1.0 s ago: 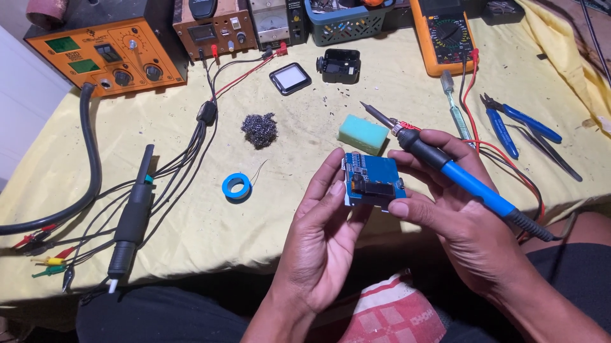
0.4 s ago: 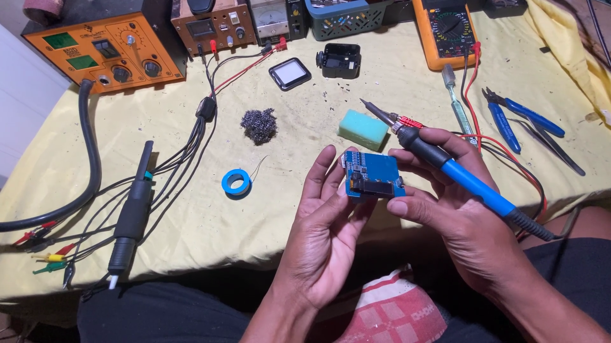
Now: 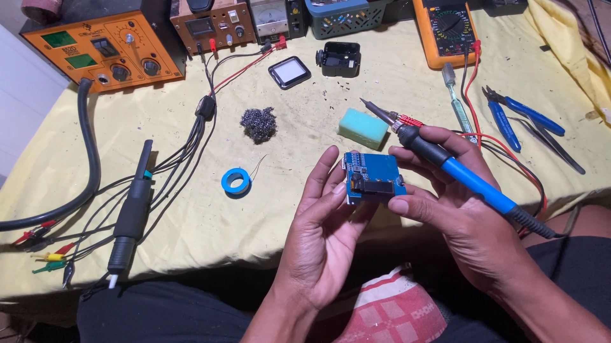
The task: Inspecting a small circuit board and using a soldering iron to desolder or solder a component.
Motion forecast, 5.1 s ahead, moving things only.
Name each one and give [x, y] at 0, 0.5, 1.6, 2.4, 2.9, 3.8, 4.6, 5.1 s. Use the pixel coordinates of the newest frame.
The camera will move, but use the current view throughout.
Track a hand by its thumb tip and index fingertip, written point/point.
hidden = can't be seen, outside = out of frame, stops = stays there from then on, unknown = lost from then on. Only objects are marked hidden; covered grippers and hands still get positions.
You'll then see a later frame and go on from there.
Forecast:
small blue circuit board: [373, 176] [376, 175] [390, 183] [391, 192] [391, 191] [391, 197] [395, 198] [397, 196]
blue and black soldering iron: [453, 168] [458, 165] [464, 159] [461, 164] [460, 164] [458, 167] [461, 167] [463, 163]
left hand: [345, 187]/[337, 148] [360, 194]/[346, 146] [389, 209]/[371, 144] [373, 181]/[369, 153] [374, 180]/[370, 150] [372, 180]/[368, 161] stops
right hand: [395, 206]/[420, 137] [399, 209]/[427, 133] [409, 178]/[432, 127] [405, 184]/[429, 133] [408, 184]/[429, 132] [405, 188]/[425, 137] [407, 187]/[427, 138] [410, 182]/[433, 132]

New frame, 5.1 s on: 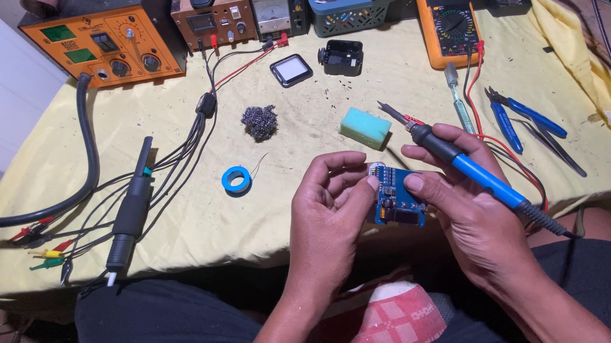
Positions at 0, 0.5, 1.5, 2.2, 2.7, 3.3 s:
small blue circuit board: [398, 196] [399, 195] [396, 197] [395, 197] [395, 196] [354, 182]
blue and black soldering iron: [465, 164] [471, 157] [473, 159] [473, 159] [475, 159] outside
left hand: [373, 178]/[366, 160] [366, 174]/[361, 160] [362, 177]/[368, 164] [359, 176]/[363, 164] [361, 176]/[360, 161] [334, 178]/[326, 165]
right hand: [411, 182]/[434, 132] [416, 175]/[440, 123] [418, 175]/[444, 123] [418, 175]/[442, 123] [418, 175]/[443, 122] [606, 59]/[572, 47]

